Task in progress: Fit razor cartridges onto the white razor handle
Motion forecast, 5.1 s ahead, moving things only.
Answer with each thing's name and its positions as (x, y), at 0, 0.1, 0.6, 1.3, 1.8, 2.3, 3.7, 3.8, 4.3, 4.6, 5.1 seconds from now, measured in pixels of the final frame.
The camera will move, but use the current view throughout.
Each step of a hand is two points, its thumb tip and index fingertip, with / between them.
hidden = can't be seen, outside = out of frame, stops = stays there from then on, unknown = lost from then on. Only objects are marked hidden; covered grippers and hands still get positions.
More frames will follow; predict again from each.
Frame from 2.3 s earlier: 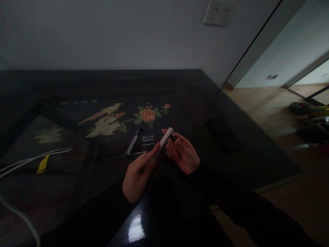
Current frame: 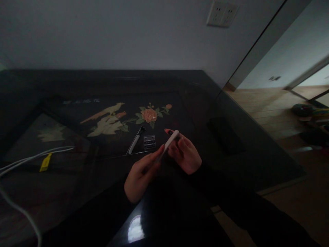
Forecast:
flat white stick tool: (165, 148) (164, 147) (160, 144) (168, 149) (160, 143) (162, 145) (161, 144) (162, 145) (167, 150) (162, 145) (161, 144)
razor blade cartridge: (171, 133) (171, 133) (175, 136) (172, 133) (175, 137) (175, 138) (175, 138) (175, 138) (172, 134) (175, 138) (174, 138)
left hand: (159, 164)/(163, 147) (158, 162)/(161, 145) (155, 159)/(159, 143) (160, 165)/(166, 149) (155, 159)/(157, 143) (156, 160)/(160, 144) (156, 160)/(160, 144) (157, 161)/(160, 144) (159, 165)/(165, 148) (156, 161)/(159, 144) (155, 160)/(159, 144)

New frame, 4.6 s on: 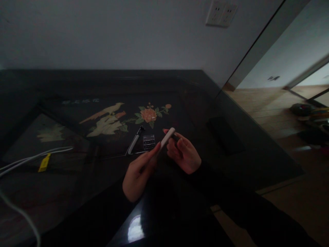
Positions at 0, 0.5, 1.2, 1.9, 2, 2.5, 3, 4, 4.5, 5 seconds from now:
flat white stick tool: (161, 145) (160, 144) (164, 147) (159, 143) (160, 144) (167, 150) (160, 143) (167, 149) (159, 142) (163, 145)
razor blade cartridge: (175, 138) (173, 137) (169, 133) (173, 137) (174, 137) (171, 135) (173, 136) (171, 134) (173, 136) (175, 137)
left hand: (155, 160)/(159, 144) (154, 160)/(159, 144) (157, 163)/(162, 146) (155, 160)/(158, 143) (155, 161)/(159, 143) (159, 166)/(166, 149) (156, 160)/(157, 144) (160, 165)/(164, 148) (154, 159)/(157, 143) (156, 162)/(160, 144)

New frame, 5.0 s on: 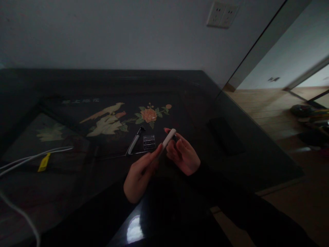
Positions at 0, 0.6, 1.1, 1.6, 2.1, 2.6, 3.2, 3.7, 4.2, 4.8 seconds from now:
flat white stick tool: (163, 145) (165, 148) (158, 143) (167, 150) (165, 147) (160, 143) (169, 150) (164, 147) (161, 145) (169, 151)
left hand: (156, 162)/(160, 145) (159, 164)/(163, 147) (154, 160)/(156, 142) (158, 165)/(165, 150) (159, 164)/(163, 147) (155, 160)/(158, 143) (160, 167)/(166, 149) (157, 162)/(160, 145) (155, 161)/(159, 144) (162, 168)/(167, 152)

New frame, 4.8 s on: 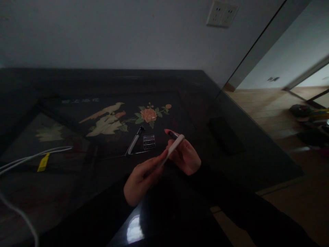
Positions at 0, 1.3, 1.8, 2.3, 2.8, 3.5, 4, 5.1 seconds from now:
flat white stick tool: (169, 151) (157, 146) (166, 153) (176, 159) (172, 158) (170, 157) (167, 164) (167, 164)
razor blade cartridge: (172, 135) (178, 130) (183, 129) (194, 128) (191, 129) (187, 132) (156, 139) (155, 143)
left hand: (162, 168)/(167, 152) (156, 157)/(156, 141) (161, 161)/(166, 154) (176, 160)/(180, 159) (173, 156)/(172, 156) (171, 154)/(171, 153) (155, 143)/(156, 145) (154, 150)/(155, 154)
right hand: (180, 140)/(166, 132) (183, 130)/(172, 128) (187, 128)/(178, 126) (198, 127)/(188, 125) (191, 131)/(184, 128) (184, 138)/(182, 128) (156, 148)/(155, 134) (157, 146)/(158, 146)

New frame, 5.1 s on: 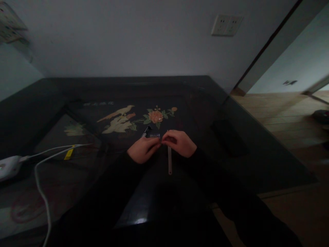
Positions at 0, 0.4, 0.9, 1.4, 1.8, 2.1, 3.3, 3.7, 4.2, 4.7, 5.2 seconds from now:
razor blade cartridge: (156, 144) (156, 144) (156, 144) (156, 144) (156, 144) (155, 144) (156, 143) (156, 143) (157, 139) (158, 140) (162, 150)
left hand: (159, 145)/(160, 150) (154, 138)/(155, 140) (153, 146)/(150, 135) (154, 146)/(151, 136) (152, 141)/(152, 139) (153, 144)/(154, 140) (153, 143)/(154, 141) (153, 143)/(153, 140) (154, 139)/(154, 136) (157, 138)/(163, 141) (161, 150)/(163, 151)
right hand: (162, 142)/(163, 143) (163, 139)/(164, 141) (156, 134)/(158, 134) (158, 135)/(160, 135) (160, 140)/(160, 139) (158, 143)/(158, 139) (158, 142)/(157, 140) (158, 142)/(158, 141) (157, 139)/(159, 139) (158, 138)/(160, 139) (162, 148)/(163, 147)

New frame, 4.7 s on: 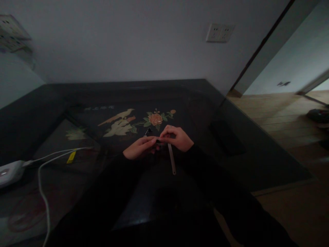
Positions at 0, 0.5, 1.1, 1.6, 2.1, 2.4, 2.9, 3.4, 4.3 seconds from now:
silver and black razor handle: (146, 134) (146, 134) (146, 134) (138, 145) (136, 137) (145, 123) (165, 138) (167, 149) (165, 152)
razor blade cartridge: (158, 141) (162, 149) (161, 162) (148, 157) (146, 157) (145, 151) (151, 148) (152, 156) (154, 158)
left hand: (158, 140)/(163, 142) (161, 150)/(164, 151) (161, 167)/(163, 159) (146, 164)/(153, 152) (146, 165)/(151, 152) (145, 157)/(149, 147) (154, 154)/(151, 143) (156, 161)/(152, 147) (158, 165)/(155, 150)
right hand: (159, 140)/(160, 140) (162, 149)/(163, 147) (146, 133)/(150, 139) (134, 137)/(144, 135) (136, 133)/(141, 135) (147, 128)/(150, 127) (168, 143)/(163, 139) (168, 153)/(163, 153) (166, 157)/(161, 156)

